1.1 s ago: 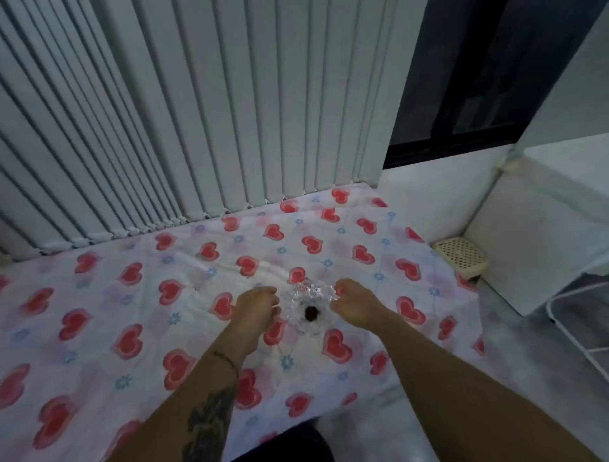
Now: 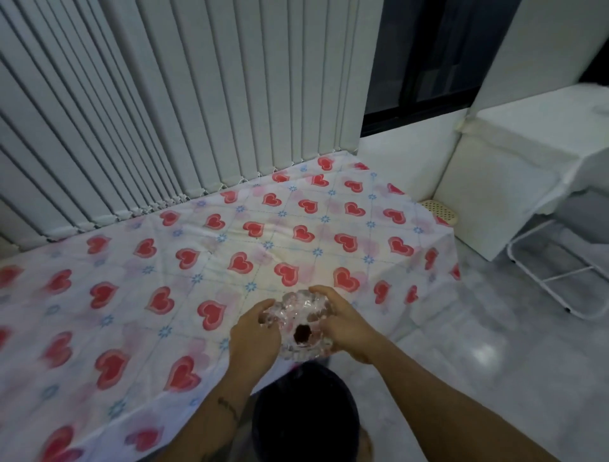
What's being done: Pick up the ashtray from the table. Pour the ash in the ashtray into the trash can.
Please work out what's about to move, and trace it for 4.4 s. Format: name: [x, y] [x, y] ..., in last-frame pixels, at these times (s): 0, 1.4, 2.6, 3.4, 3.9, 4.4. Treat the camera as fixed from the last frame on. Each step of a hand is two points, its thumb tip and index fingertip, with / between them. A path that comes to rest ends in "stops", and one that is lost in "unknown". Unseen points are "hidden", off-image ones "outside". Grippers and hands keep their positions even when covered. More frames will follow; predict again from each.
clear glass ashtray: [301, 325] [307, 426] [298, 412] [298, 418] [302, 418] [295, 433]
left hand: [278, 318]/[279, 300] [276, 426]/[282, 412] [267, 442]/[264, 409] [286, 424]/[289, 401] [283, 423]/[290, 403] [278, 445]/[285, 413]
right hand: [323, 326]/[307, 293] [308, 430]/[311, 409] [310, 419]/[296, 405] [309, 425]/[298, 406] [312, 428]/[304, 406] [299, 438]/[295, 410]

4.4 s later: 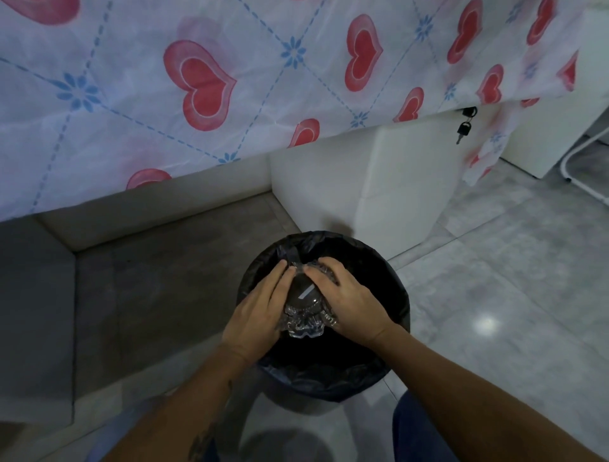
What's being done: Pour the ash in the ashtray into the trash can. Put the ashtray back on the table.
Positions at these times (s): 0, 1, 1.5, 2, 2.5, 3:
clear glass ashtray: [306, 301] [358, 123] hidden outside outside outside
left hand: [277, 318]/[289, 269] [302, 79]/[321, 72] unknown
right hand: [312, 310]/[307, 266] [405, 159]/[355, 141] unknown

